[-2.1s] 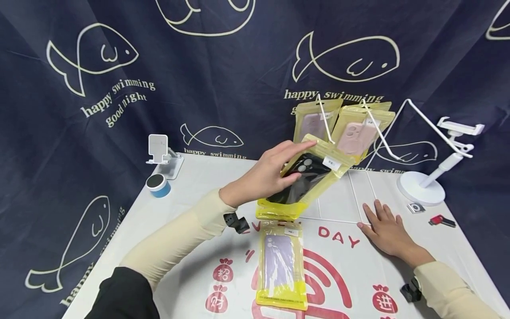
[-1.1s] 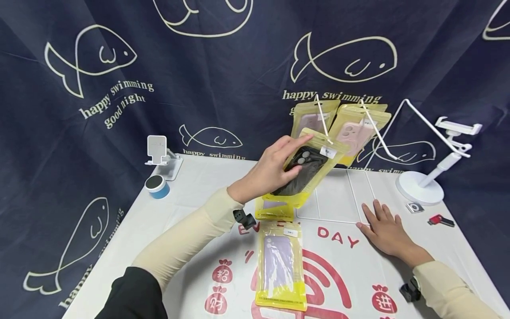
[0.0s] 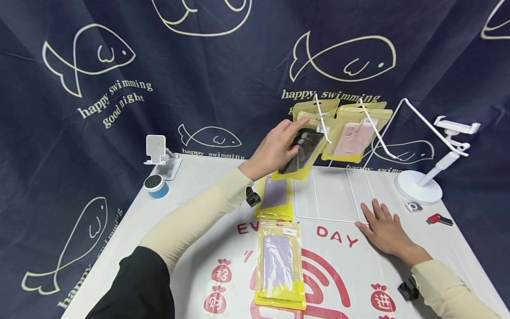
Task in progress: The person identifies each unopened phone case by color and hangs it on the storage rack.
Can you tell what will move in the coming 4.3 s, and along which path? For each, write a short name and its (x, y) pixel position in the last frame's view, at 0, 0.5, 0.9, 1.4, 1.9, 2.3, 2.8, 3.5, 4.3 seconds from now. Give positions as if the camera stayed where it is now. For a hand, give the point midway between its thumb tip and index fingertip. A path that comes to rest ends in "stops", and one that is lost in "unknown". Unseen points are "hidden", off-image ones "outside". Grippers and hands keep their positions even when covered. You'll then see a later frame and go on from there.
black phone case in yellow pouch: (303, 149) (303, 140) (304, 139) (306, 138) (310, 136) stops
left hand: (308, 131) (307, 121) (306, 119) (304, 121) (284, 136) (274, 159) (276, 180) (283, 185) (278, 182)

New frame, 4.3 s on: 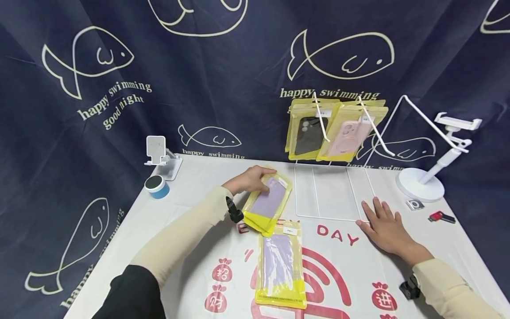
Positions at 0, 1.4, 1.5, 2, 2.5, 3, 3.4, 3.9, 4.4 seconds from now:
purple phone case in yellow pouch: (269, 201) (358, 183) (361, 183) (363, 180) (358, 175) (357, 169) (355, 163) (354, 149) (354, 140)
left hand: (278, 181) (368, 172) (370, 174) (373, 170) (368, 164) (364, 156) (363, 151) (356, 140) (356, 134)

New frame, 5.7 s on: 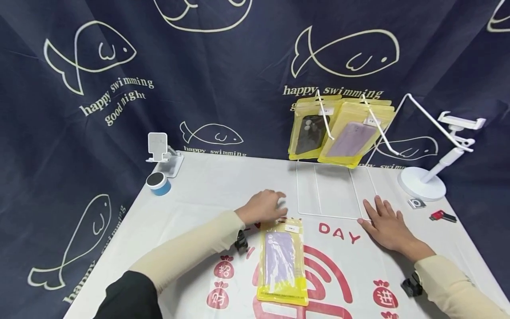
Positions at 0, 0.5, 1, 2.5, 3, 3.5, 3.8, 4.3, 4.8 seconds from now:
purple phone case in yellow pouch: (282, 261) (282, 261) (282, 261) (304, 225) (326, 188) (323, 176) (318, 172) (316, 163) (313, 150)
left hand: (291, 203) (282, 230) (286, 242) (308, 206) (325, 165) (321, 154) (316, 151) (315, 143) (313, 133)

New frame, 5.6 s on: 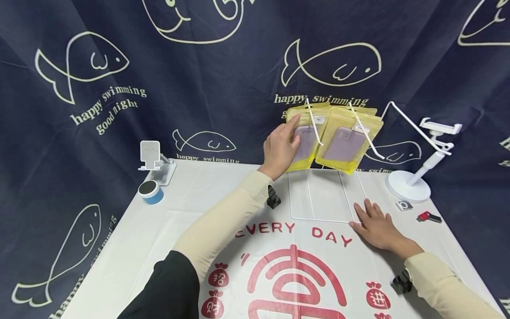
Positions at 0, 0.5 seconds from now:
left hand: (304, 124) (290, 130)

